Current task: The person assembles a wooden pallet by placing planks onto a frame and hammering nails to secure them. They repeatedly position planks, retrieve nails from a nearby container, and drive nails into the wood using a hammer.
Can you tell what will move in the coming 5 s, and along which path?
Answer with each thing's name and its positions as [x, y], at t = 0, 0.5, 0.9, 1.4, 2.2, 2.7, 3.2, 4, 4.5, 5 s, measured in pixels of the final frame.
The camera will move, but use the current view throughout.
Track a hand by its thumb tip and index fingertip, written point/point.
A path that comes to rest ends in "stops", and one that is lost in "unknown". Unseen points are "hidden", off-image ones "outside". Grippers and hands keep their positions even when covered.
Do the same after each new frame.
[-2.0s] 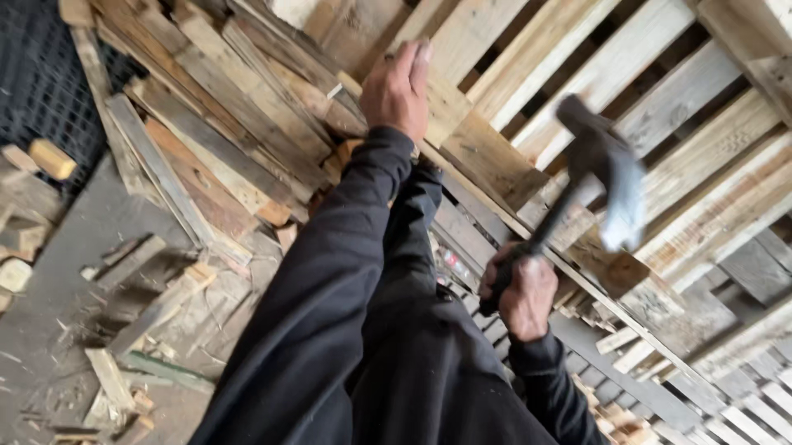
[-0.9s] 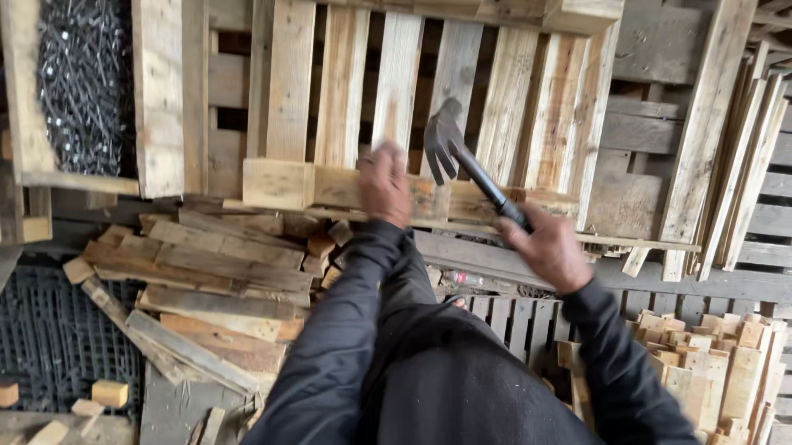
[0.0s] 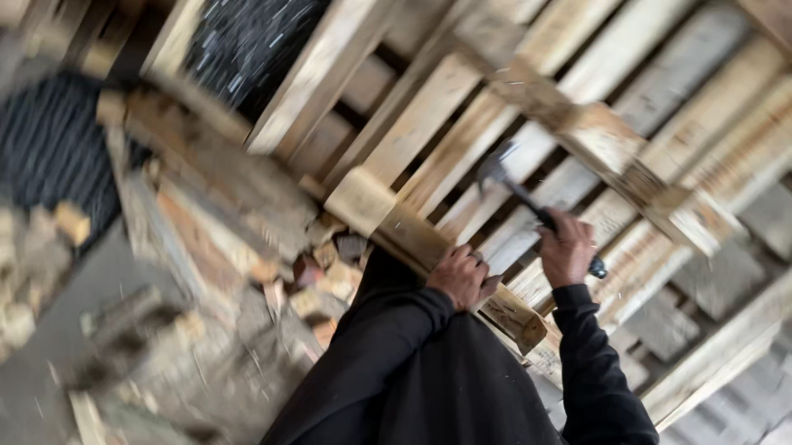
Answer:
claw hammer: [526, 201] [495, 185] stops
wide pale wooden plank: hidden hidden hidden hidden hidden hidden hidden [297, 181] [324, 277] [266, 250]
left hand: [502, 281]/[482, 270] [475, 223]/[467, 216] [472, 230]/[467, 219] [343, 334]/[346, 325] [307, 235]/[306, 233] [300, 155]/[294, 165] [288, 172]/[268, 175] [277, 173]/[285, 169] [334, 330]/[344, 329] [296, 365]/[305, 322]
right hand: [539, 223]/[548, 204] [452, 221]/[449, 204] [444, 218]/[450, 203] [473, 234]/[479, 228] [311, 177]/[315, 147] [315, 169]/[322, 146] [335, 173]/[333, 143] [315, 168]/[315, 169] [315, 329]/[325, 323] [334, 381]/[309, 350]

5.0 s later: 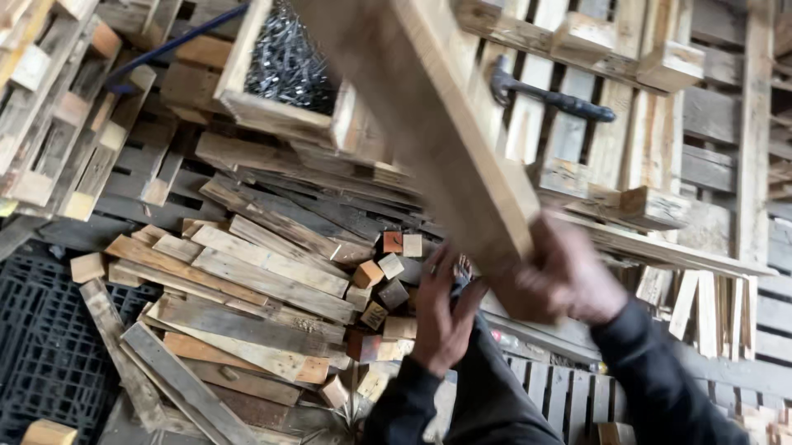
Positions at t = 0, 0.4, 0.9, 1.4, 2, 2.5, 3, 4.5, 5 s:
claw hammer: [544, 98] [544, 98] [544, 98] [544, 98] [541, 107] [516, 143] [547, 131] stops
wide pale wooden plank: [427, 136] [535, 15] [532, 81] [529, 88] [534, 89] [537, 90] [530, 92] [526, 82] [526, 82]
brown wooden plank: hidden hidden [564, 70] [555, 73] [546, 79] [551, 80] [549, 74] [585, 68] [531, 127]
left hand: [483, 287]/[462, 249] [550, 102]/[546, 80] [531, 116]/[532, 81] [544, 117]/[543, 84] [550, 125]/[554, 121] [522, 171]/[529, 161] [516, 118]/[524, 74] [556, 13]/outside [503, 157]/[520, 123]
right hand: [566, 213]/[508, 225] [637, 105]/[642, 85] [629, 124]/[622, 103] [609, 144]/[613, 120] [599, 130]/[621, 107] [599, 130]/[613, 113] [587, 141]/[591, 107] [673, 63]/[707, 44] [602, 183]/[610, 161]

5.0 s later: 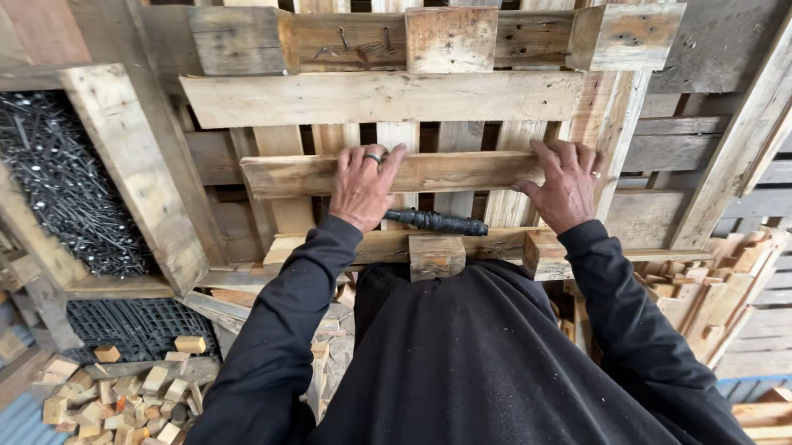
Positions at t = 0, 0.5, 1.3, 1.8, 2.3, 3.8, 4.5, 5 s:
wide pale wooden plank: [384, 98] [384, 98] [390, 125] [467, 43] [462, 31] [485, 37] [71, 173] [71, 173]
brown wooden plank: [402, 172] [401, 157] [402, 141] stops
left hand: [390, 182]/[400, 140] [395, 158]/[388, 136] [373, 137]/[370, 95] [436, 105]/[444, 9] [442, 82]/outside [599, 62]/outside [299, 206]/[278, 192] [54, 266]/[47, 263]
right hand: [520, 183]/[534, 150] [522, 164]/[531, 147] [580, 139]/[588, 127] [683, 63]/[685, 57] [657, 50]/[649, 40] [667, 29]/[657, 27] [330, 189]/[328, 186] [99, 225]/[26, 222]

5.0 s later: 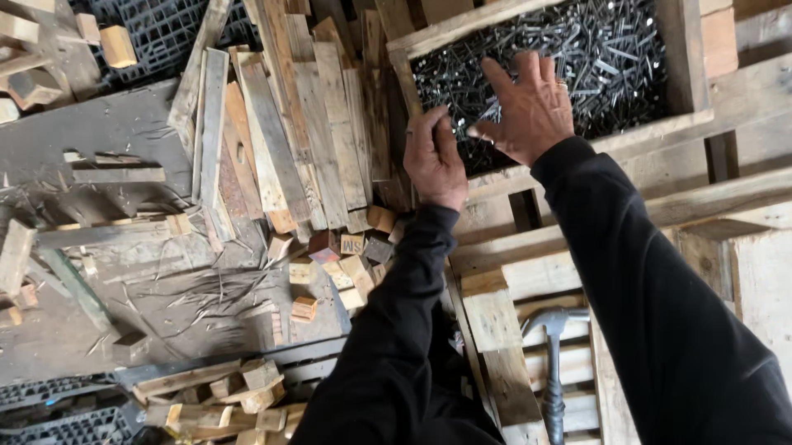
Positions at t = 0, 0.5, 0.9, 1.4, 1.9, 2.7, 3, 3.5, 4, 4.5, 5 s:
handful of nails: hidden [450, 130] [444, 124] [494, 81] [476, 92] [478, 105] [487, 116] [498, 104] [568, 176] [676, 371] outside
left hand: [444, 105]/[445, 93] [452, 112]/[453, 102] [464, 100]/[464, 88] [474, 26]/[522, 39] [460, 40]/[501, 32] [482, 54]/[488, 87] [485, 70]/[511, 71] [492, 49]/[514, 74] [539, 126]/[573, 135] [701, 345]/[716, 356] outside
right hand: [467, 125]/[473, 56] [477, 116]/[484, 97] [523, 98]/[520, 90] [512, 95]/[506, 80] [527, 102]/[535, 81] [509, 98]/[512, 100] [558, 82]/[552, 95] [511, 69]/[508, 77] [594, 269]/[583, 265] [682, 444]/[684, 438] outside

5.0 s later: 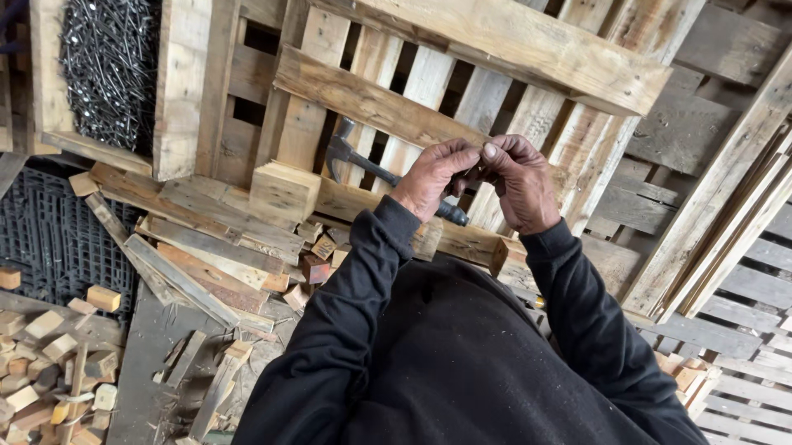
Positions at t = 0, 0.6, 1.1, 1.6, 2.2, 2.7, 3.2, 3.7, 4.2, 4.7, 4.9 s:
claw hammer: [386, 177] [379, 176] [407, 172] [583, 199] [591, 196] [650, 171] [771, 212] outside outside [774, 191] outside
handful of nails: [468, 173] [383, 217] [353, 76] [614, 79] [587, 92] [607, 90] [612, 69] [620, 35] [610, 34] [610, 32] [617, 28]
left hand: [472, 149]/[472, 158] [393, 207]/[397, 210] [351, 70]/[366, 73] [631, 88]/[625, 81] [616, 98]/[612, 95] [630, 102]/[630, 97] [633, 56]/[640, 45] [639, 20]/[647, 9] [634, 17]/[633, 10] [633, 23]/[631, 23] [634, 18]/[636, 6]
right hand: [494, 149]/[492, 148] [406, 204]/[415, 181] [446, 224]/[445, 210] [554, 235]/[550, 243] [564, 232]/[551, 242] [620, 208]/[598, 221] [644, 219]/[627, 223] outside/[780, 261] [736, 240]/[716, 232] [701, 226]/[679, 215] [756, 225]/[720, 231]

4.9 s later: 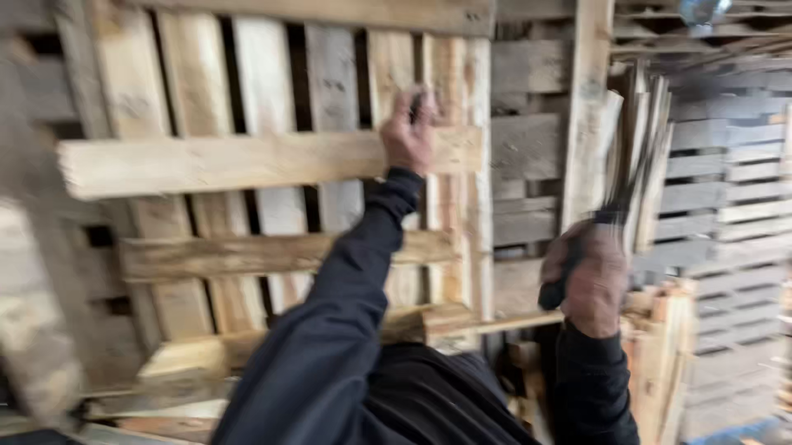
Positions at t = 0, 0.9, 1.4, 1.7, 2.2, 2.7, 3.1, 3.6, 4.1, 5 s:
claw hammer: [625, 192] [484, 206] [485, 201] [484, 208] [485, 216] [522, 195] [666, 269] [538, 199] [474, 210] [284, 188]
handful of nails: [416, 105] [408, 157] [403, 162] [400, 140] [413, 154] [376, 99] [376, 102] [371, 93] [369, 95] [181, 215]
left hand: [424, 94]/[422, 82] [411, 132]/[418, 136] [396, 132]/[409, 138] [430, 134]/[427, 131] [439, 150]/[437, 144] [380, 87]/[372, 83] [386, 89]/[377, 86] [377, 75]/[379, 75] [370, 81]/[370, 74] [172, 195]/[188, 195]
right hand: [596, 237]/[576, 247] [488, 237]/[480, 255] [486, 228]/[485, 243] [482, 233]/[481, 248] [484, 253]/[482, 264] [514, 234]/[507, 252] [590, 254]/[567, 247] [544, 243]/[526, 238] [478, 238]/[477, 249] [293, 222]/[311, 230]

